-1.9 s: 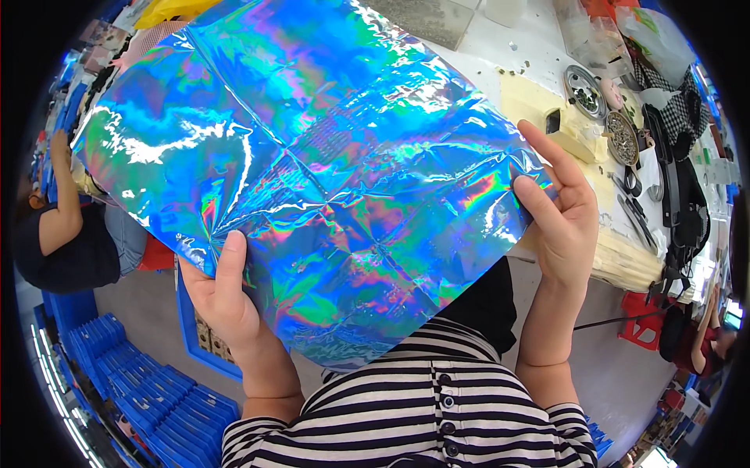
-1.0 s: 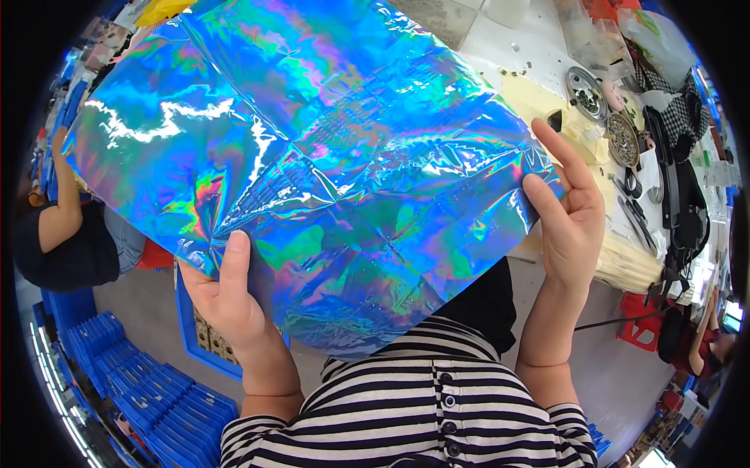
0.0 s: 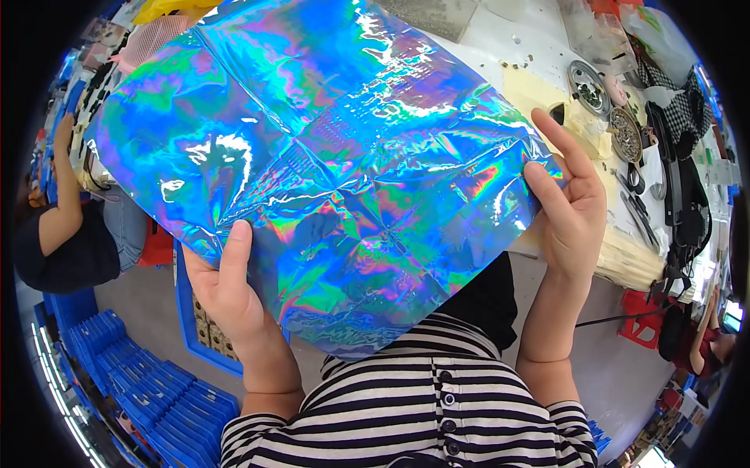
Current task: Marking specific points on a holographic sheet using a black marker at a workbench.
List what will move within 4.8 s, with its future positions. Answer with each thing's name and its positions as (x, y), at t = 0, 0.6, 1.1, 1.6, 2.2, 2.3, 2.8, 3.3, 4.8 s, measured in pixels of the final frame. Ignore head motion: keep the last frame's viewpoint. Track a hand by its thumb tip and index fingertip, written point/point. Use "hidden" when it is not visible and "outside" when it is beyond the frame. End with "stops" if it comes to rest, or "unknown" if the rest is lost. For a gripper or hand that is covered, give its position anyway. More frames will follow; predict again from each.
blue holographic sheet: (319, 161) (329, 165) (327, 153) (337, 143) (340, 139) (339, 138) (325, 120) (321, 158) (337, 129)
left hand: (239, 227)/(213, 190) (229, 225)/(208, 188) (230, 222)/(206, 186) (231, 224)/(210, 190) (234, 222)/(214, 185) (231, 221)/(215, 188) (233, 225)/(220, 191) (231, 227)/(220, 204) (452, 240)/(436, 186)
right hand: (529, 164)/(533, 114) (535, 166)/(532, 117) (547, 176)/(536, 123) (557, 178)/(537, 131) (550, 182)/(536, 133) (550, 184)/(535, 135) (554, 194)/(540, 145) (499, 211)/(504, 174) (487, 249)/(481, 221)

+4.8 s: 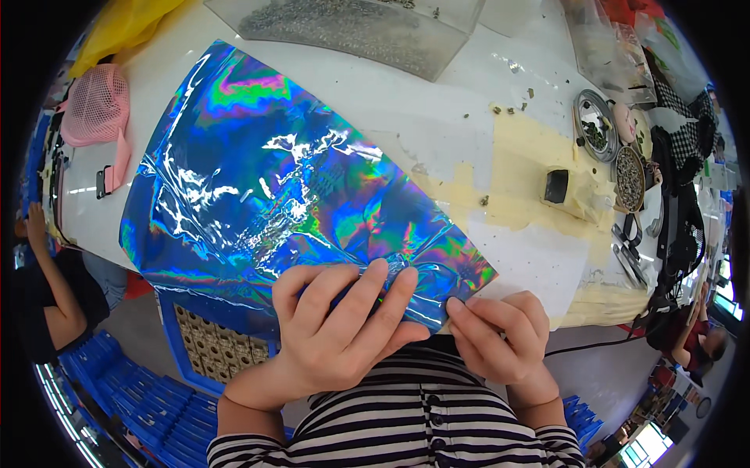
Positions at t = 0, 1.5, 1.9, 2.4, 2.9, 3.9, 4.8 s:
blue holographic sheet: (287, 205) (301, 227) (294, 233) (291, 239) (293, 235) (312, 224) (337, 238)
left hand: (420, 332)/(403, 275) (410, 341)/(416, 323) (389, 340)/(411, 327) (390, 348)/(411, 329) (390, 347)/(412, 326) (394, 356)/(409, 325) (321, 419)/(301, 400)
right hand: (460, 320)/(453, 306) (455, 312)/(453, 298) (456, 311)/(453, 295) (457, 308)/(455, 295) (457, 311)/(455, 295) (493, 328)/(504, 320) (636, 262)/(640, 261)

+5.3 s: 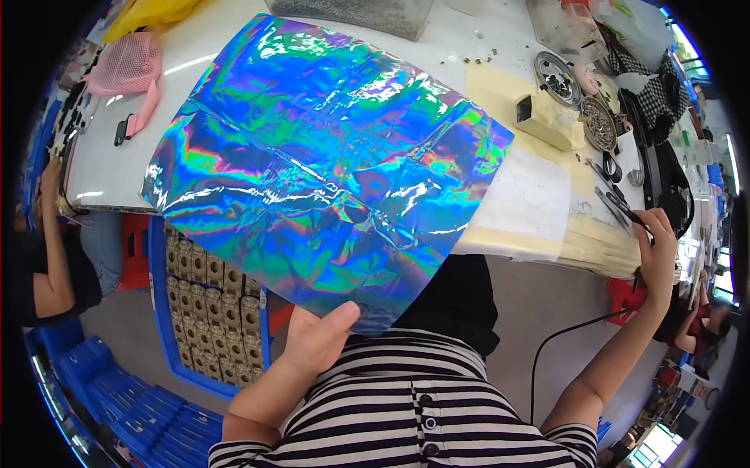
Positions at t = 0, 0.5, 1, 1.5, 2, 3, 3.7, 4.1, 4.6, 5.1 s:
blue holographic sheet: (332, 170) (332, 170) (329, 167) (319, 163) (327, 163) (334, 164) (344, 157) (341, 156) (329, 145) (340, 136)
black tweezers: (628, 213) (687, 238) (560, 294) (446, 301) (448, 296) (454, 294) (504, 256) (505, 258) (512, 284) (471, 270)
left hand: (348, 309)/(348, 253) (380, 306)/(380, 260) (336, 271)/(335, 222) (368, 268)/(361, 234) (365, 264)/(363, 224) (362, 266)/(362, 231) (389, 369)/(397, 351) (398, 403)/(410, 384) (403, 318)/(402, 246) (376, 275)/(397, 244)
right hand: (639, 226)/(641, 214) (693, 253)/(687, 226) (598, 353)/(539, 257) (402, 303)/(405, 275) (399, 304)/(406, 271) (404, 294)/(407, 269) (529, 234)/(473, 227) (531, 235)/(478, 226) (462, 291)/(481, 248) (429, 256)/(431, 231)

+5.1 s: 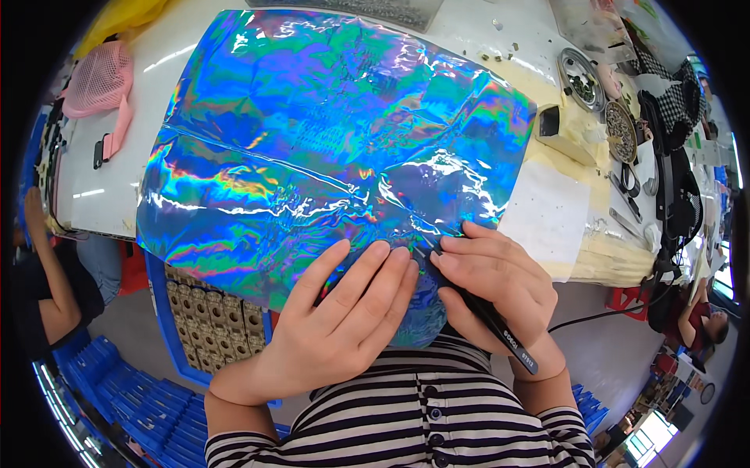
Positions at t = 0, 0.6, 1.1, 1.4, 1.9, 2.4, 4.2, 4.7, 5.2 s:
black tweezers: (483, 314) (470, 313) (466, 310) (468, 315) (472, 318) (473, 322) (475, 321) (476, 321) hidden
right hand: (438, 283)/(441, 264) (423, 283)/(429, 256) (422, 280)/(427, 254) (420, 296)/(425, 264) (419, 301)/(423, 270) stops

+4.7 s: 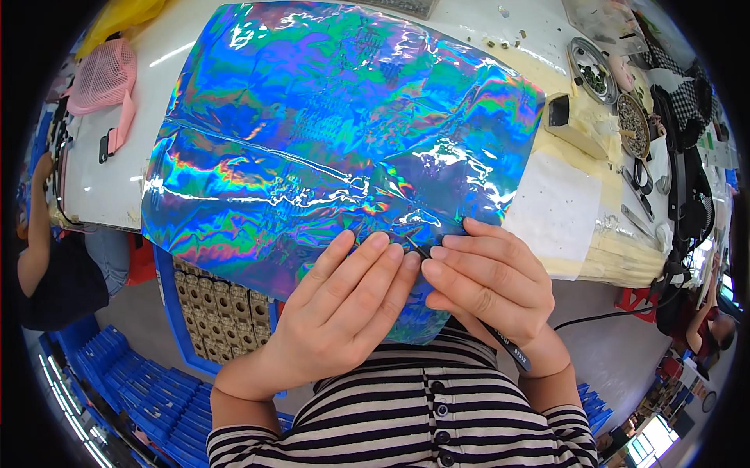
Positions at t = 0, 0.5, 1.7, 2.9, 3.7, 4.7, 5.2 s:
blue holographic sheet: (341, 156) (341, 156) (349, 164) (360, 151) (360, 150) (337, 160) (299, 135)
black tweezers: (479, 318) hidden (635, 265) (552, 289) (555, 287) (579, 272) (587, 261)
left hand: (385, 292)/(404, 262) (384, 292)/(406, 262) (379, 301)/(404, 272) (478, 332)/(466, 267) (477, 317)/(465, 264) (396, 331)/(436, 278) (256, 207)/(307, 171)

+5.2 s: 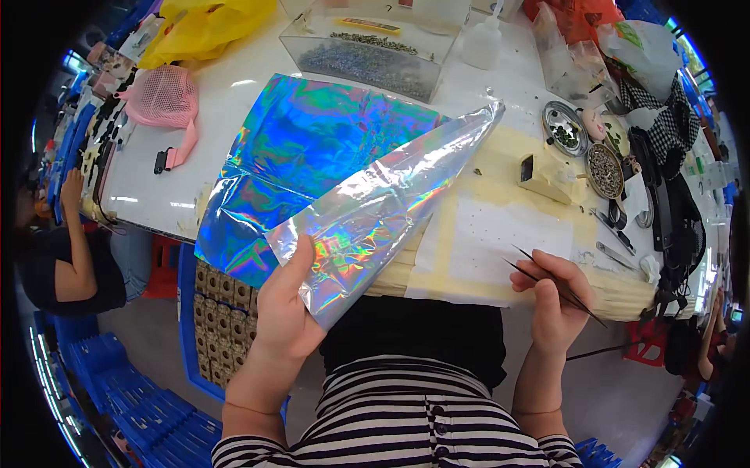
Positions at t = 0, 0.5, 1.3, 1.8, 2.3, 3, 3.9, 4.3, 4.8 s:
blue holographic sheet: (334, 187) (333, 188) (331, 191) (335, 193) (383, 217) (393, 211) stops
black tweezers: (558, 288) (558, 287) (555, 286) (556, 288) (536, 323) (527, 317) (528, 316) (525, 323) (532, 314)
left hand: (297, 235)/(337, 215) (297, 240)/(336, 214) (288, 237)/(339, 212) (307, 257)/(352, 226) (432, 363)/(454, 312) (424, 339)/(450, 305) (428, 336)/(451, 305) stops
right hand: (533, 281)/(535, 252) (534, 278)/(535, 250) (533, 278)/(533, 249) (536, 279)/(537, 250) (493, 309)/(505, 283) (478, 311)/(489, 280) (484, 297)/(489, 279) (481, 298)/(486, 282) (485, 294)/(489, 279)

